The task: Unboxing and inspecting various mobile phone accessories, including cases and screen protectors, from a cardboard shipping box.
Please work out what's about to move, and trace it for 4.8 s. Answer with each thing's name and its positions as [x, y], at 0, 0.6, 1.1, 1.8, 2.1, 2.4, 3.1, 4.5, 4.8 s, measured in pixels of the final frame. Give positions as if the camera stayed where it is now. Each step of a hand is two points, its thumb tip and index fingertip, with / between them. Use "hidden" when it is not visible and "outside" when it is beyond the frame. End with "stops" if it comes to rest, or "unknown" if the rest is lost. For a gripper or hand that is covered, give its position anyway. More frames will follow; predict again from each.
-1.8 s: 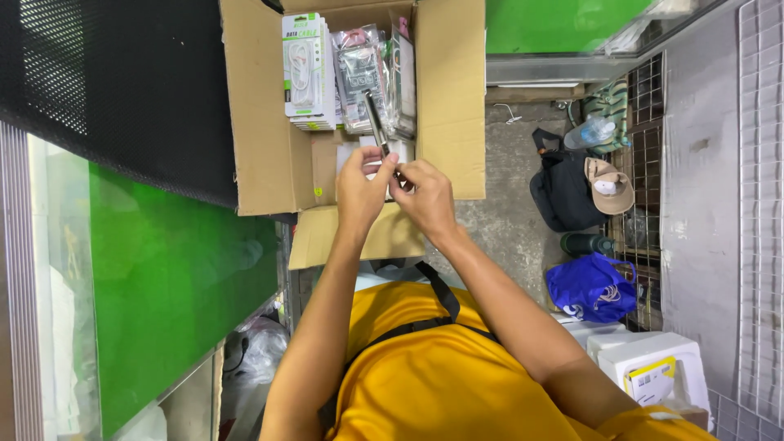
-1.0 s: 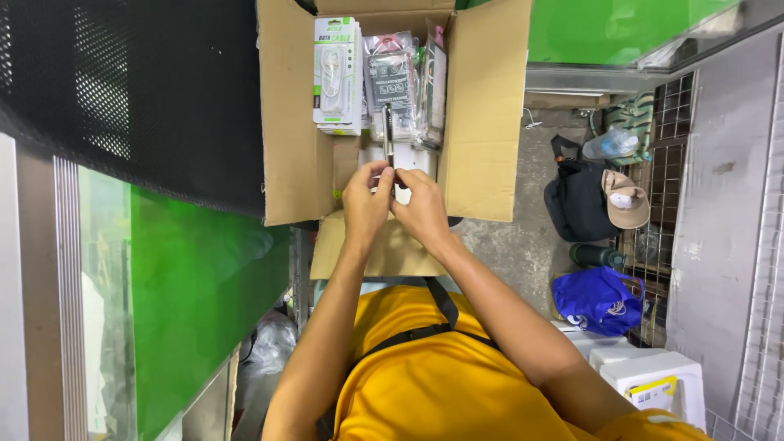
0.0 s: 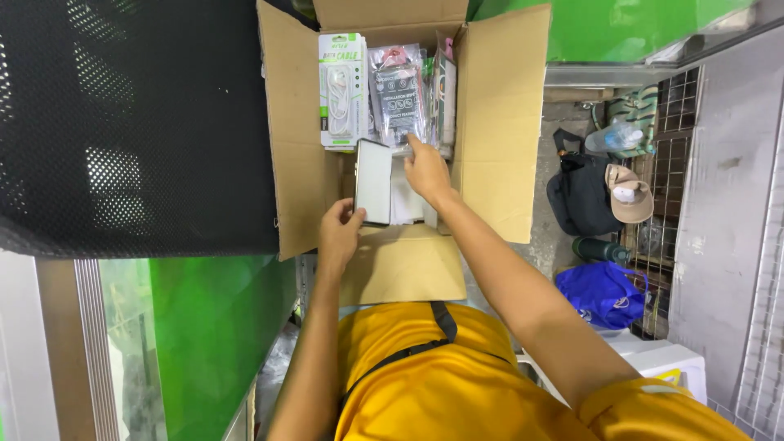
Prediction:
glossy black phone case with gold leaf and white insert: [372, 183] [370, 193] [372, 193] [367, 193] [379, 187] [403, 203] [435, 210] [416, 215] [411, 202]
clear plastic packaging sleeve: [398, 98] [395, 99] [391, 106] [390, 122] [401, 146] [407, 182] [426, 183] [417, 191] [414, 193]
left hand: [362, 210]/[361, 204] [362, 208]/[353, 203] [361, 207]/[355, 205] [356, 203]/[358, 201] [367, 194]/[371, 194] [382, 199]/[391, 208] [422, 238]/[421, 230] [399, 228]/[404, 226] [401, 214]/[406, 213]
right hand: [408, 160]/[408, 134] [403, 154]/[404, 138] [400, 159]/[407, 140] [409, 162]/[405, 158] [429, 184]/[421, 180] [440, 220]/[434, 212] [447, 244]/[454, 240] [455, 261]/[459, 257] [459, 294]/[459, 281]

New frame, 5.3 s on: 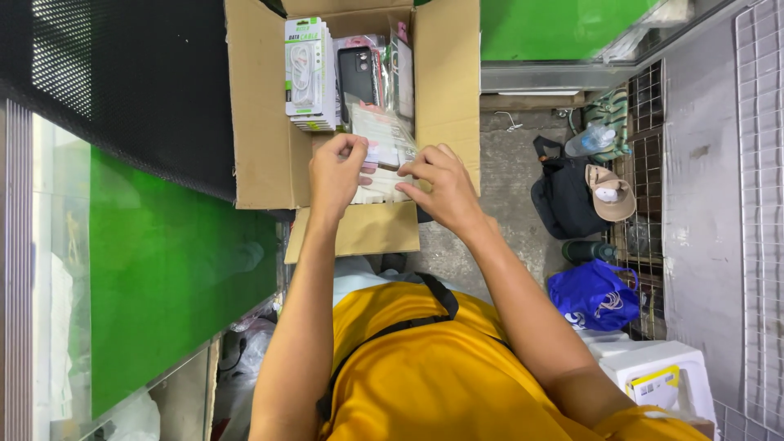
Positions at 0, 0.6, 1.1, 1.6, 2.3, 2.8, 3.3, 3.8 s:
glossy black phone case with gold leaf and white insert: [375, 137] [351, 151] [373, 148] [368, 148] [355, 152] [361, 168] stops
clear plastic packaging sleeve: [383, 140] [387, 151] [393, 162] [393, 157] [392, 135] [395, 141] stops
left hand: [363, 140]/[370, 142] [347, 144]/[334, 153] [358, 160]/[352, 128] [348, 166]/[345, 134] [341, 171]/[338, 140] [348, 176]/[349, 148] [337, 161]/[339, 144] [338, 158]/[341, 144]
right hand: [400, 188]/[403, 173] [413, 171]/[419, 167] [399, 158]/[409, 156] [398, 149]/[400, 153] [398, 151]/[398, 153] [395, 157]/[397, 157] [393, 158]/[399, 161] [388, 163]/[395, 160]

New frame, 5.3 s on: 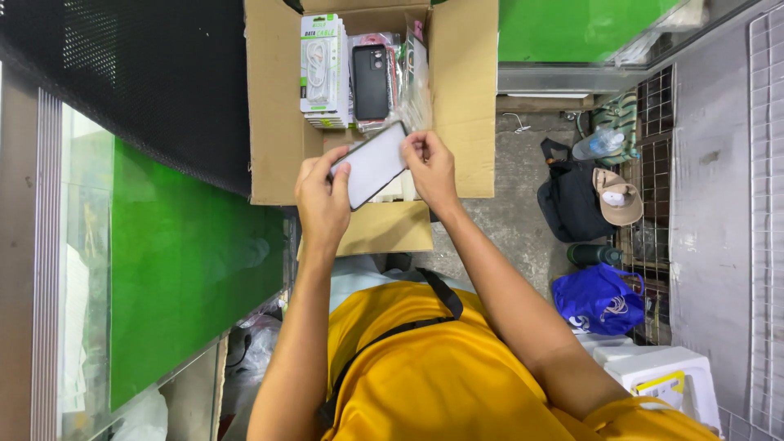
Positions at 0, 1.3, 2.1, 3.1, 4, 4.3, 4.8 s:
glossy black phone case with gold leaf and white insert: [370, 165] [376, 175] [375, 164] [367, 159] [370, 150] stops
clear plastic packaging sleeve: [413, 118] [406, 124] [387, 139] [396, 154] [389, 143] [393, 145] [387, 142]
left hand: [346, 165]/[345, 151] [357, 189]/[354, 174] [357, 174]/[366, 179] [338, 162]/[351, 172] [355, 156]/[353, 176] stops
right hand: [404, 143]/[407, 143] [406, 144]/[404, 151] [383, 168]/[393, 160] [382, 178]/[391, 160] [403, 158]/[405, 154] [413, 151]/[414, 151] [399, 155]/[404, 152]

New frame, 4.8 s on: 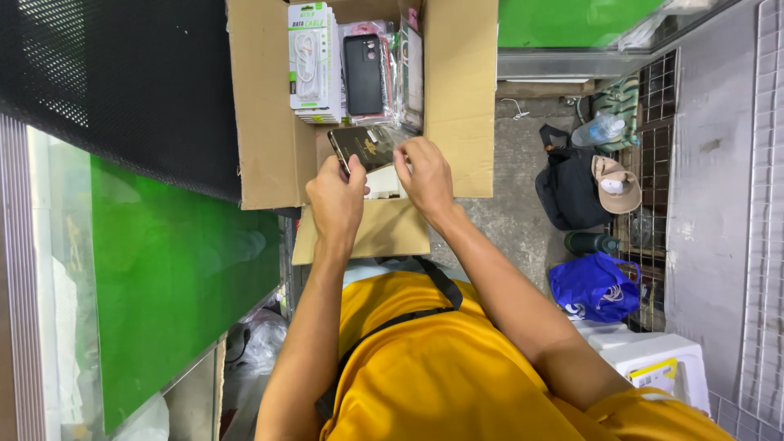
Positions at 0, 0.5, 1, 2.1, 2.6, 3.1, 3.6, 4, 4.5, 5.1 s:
glossy black phone case with gold leaf and white insert: [366, 148] [360, 149] [377, 161] [387, 185] [386, 175] [376, 172] [366, 158] [355, 158] [359, 147] [397, 104]
clear plastic packaging sleeve: [385, 141] [371, 144] [379, 158] [387, 185] [386, 174] [377, 172] [369, 160] [358, 164] [362, 153] [395, 111]
left hand: [357, 156]/[355, 174] [377, 154]/[347, 124] [382, 152]/[354, 131] [365, 159]/[362, 140] [364, 138]/[362, 145] [360, 140]/[355, 138] [355, 134]/[335, 111] [360, 132]/[349, 112] [360, 126]/[346, 103] [352, 93]/[344, 94]
right hand: [397, 154]/[402, 151] [388, 144]/[390, 149] [399, 139]/[393, 144] [406, 151]/[406, 146] [416, 148]/[402, 144] [395, 141]/[395, 132] [367, 137]/[369, 121] [361, 132]/[360, 117] [365, 130]/[366, 117] [417, 92]/[427, 77]

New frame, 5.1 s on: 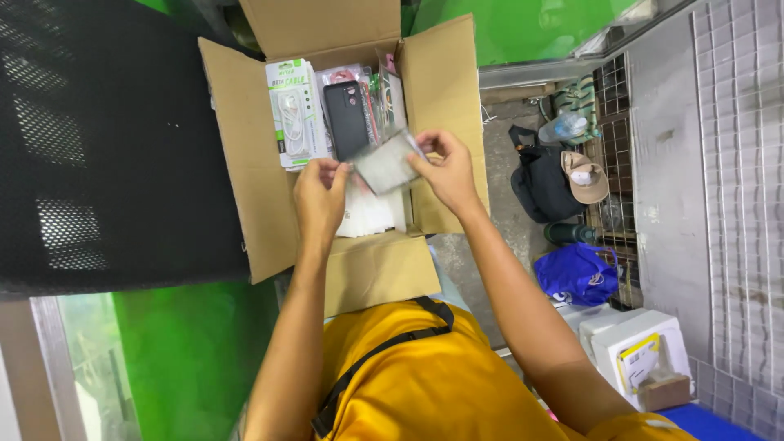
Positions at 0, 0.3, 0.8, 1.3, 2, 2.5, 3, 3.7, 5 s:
glossy black phone case with gold leaf and white insert: [388, 164] [392, 130] [406, 118] [402, 109] [406, 115] stops
clear plastic packaging sleeve: [386, 165] [388, 129] [405, 110] [401, 103] [405, 109] stops
matte black phone case: [347, 119] [347, 119] [347, 119] [347, 119] [355, 121] [350, 130] [370, 139] [378, 148] [398, 174]
white foam insert sheet: [365, 212] [365, 212] [365, 212] [365, 212] [365, 212] [365, 212] [363, 196] [361, 193] [374, 229]
left hand: [345, 166]/[337, 166] [414, 168]/[413, 172] [410, 149]/[398, 151] [409, 142]/[400, 129] [354, 168]/[342, 158] [345, 166]/[346, 170] [358, 202]/[362, 201] [384, 212]/[382, 214] [361, 225]/[347, 211]
right hand: [410, 157]/[416, 141] [438, 141]/[448, 128] [418, 159]/[431, 149] [419, 139]/[413, 139] [370, 156]/[380, 144] [371, 152]/[375, 155] [393, 166]/[395, 169] [403, 180]/[403, 181] [428, 210]/[430, 208]

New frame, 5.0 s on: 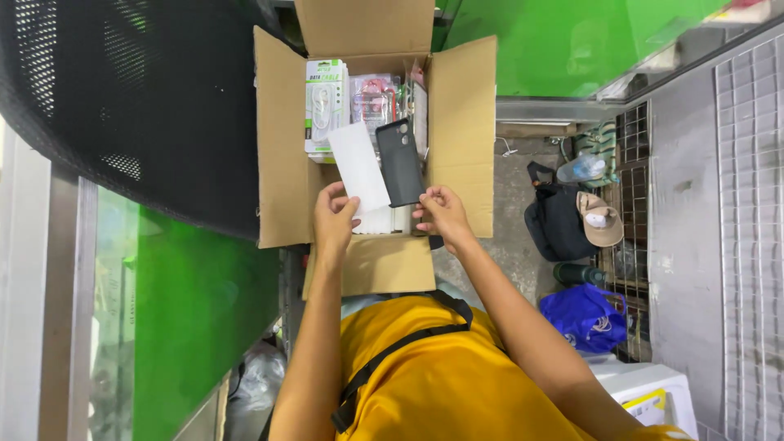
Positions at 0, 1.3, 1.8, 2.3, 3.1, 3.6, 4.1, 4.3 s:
matte black phone case: [399, 163] [398, 164] [376, 174] [364, 204] [394, 164] [375, 176] [365, 189] [370, 188]
white foam insert sheet: [359, 168] [407, 169] [376, 177] [360, 208] [394, 165] [373, 173] [361, 182] [365, 180]
left hand: [356, 198]/[345, 185] [383, 203]/[378, 195] [364, 173]/[346, 149] [358, 167]/[349, 164] [380, 186]/[375, 185] [359, 211]/[358, 209] [332, 191]/[327, 188] [344, 189]/[330, 178]
right hand: [423, 196]/[425, 195] [414, 207]/[416, 200] [395, 210]/[396, 197] [389, 236]/[388, 223] [408, 204]/[407, 194] [392, 206]/[393, 200] [399, 192]/[407, 183] [396, 201]/[406, 198]

